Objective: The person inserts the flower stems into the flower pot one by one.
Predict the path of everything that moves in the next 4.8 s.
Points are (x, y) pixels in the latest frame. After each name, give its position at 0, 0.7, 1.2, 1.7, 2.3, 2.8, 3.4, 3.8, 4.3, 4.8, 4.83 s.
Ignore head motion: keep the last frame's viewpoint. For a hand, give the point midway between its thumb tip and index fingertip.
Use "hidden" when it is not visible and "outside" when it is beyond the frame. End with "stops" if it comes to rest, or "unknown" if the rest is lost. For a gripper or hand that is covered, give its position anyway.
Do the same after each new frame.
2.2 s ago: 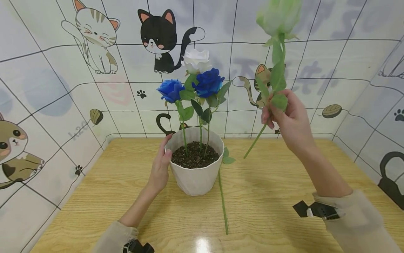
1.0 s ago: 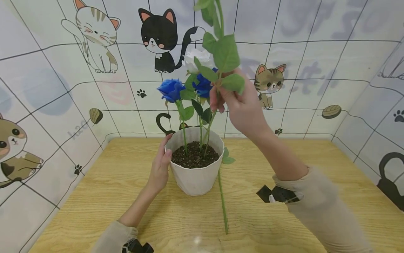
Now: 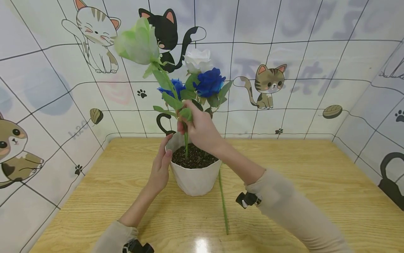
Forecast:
pale green rose: (164, 83) (162, 90) (162, 94) (166, 98) (164, 100) (164, 101) (168, 98) (157, 107) (162, 99) (166, 99) (167, 98)
right hand: (181, 115) (181, 120) (180, 124) (184, 127) (182, 129) (182, 129) (184, 129) (181, 142) (182, 139) (186, 142) (186, 142)

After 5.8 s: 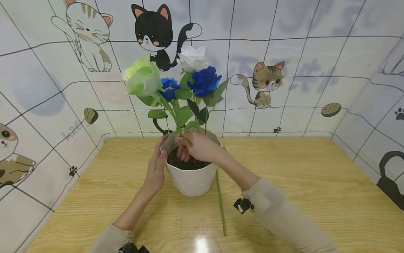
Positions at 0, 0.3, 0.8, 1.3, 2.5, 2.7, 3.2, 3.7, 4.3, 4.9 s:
right hand: (180, 146) (180, 147) (180, 149) (181, 148) (179, 147) (180, 146) (176, 148) (178, 142) (185, 143) (198, 145)

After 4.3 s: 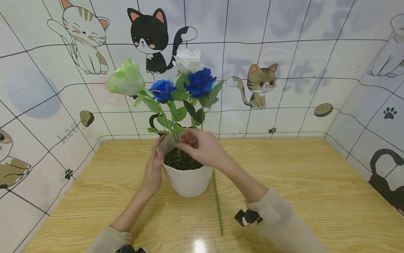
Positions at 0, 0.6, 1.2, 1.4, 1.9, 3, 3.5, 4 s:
right hand: (181, 143) (194, 146) (216, 141) (225, 139) (239, 147) (225, 177) (219, 186) (218, 192)

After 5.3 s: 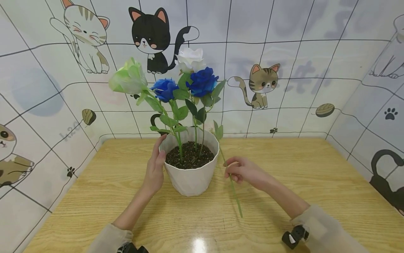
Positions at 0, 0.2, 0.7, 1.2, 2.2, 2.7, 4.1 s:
pale pink rose: (224, 159) (230, 155) (239, 137) (250, 120) (277, 84) (258, 69) (198, 95)
right hand: (228, 168) (232, 161) (239, 147) (245, 135) (254, 107) (238, 100) (195, 124)

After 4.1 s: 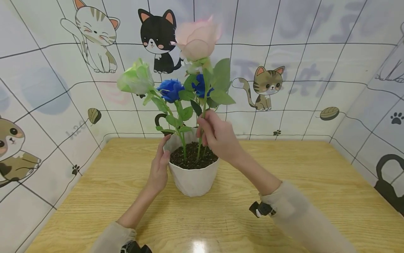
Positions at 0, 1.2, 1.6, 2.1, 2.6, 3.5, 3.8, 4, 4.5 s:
pale pink rose: (205, 95) (193, 105) (191, 106) stops
right hand: (201, 124) (194, 134) (194, 136) (195, 139) stops

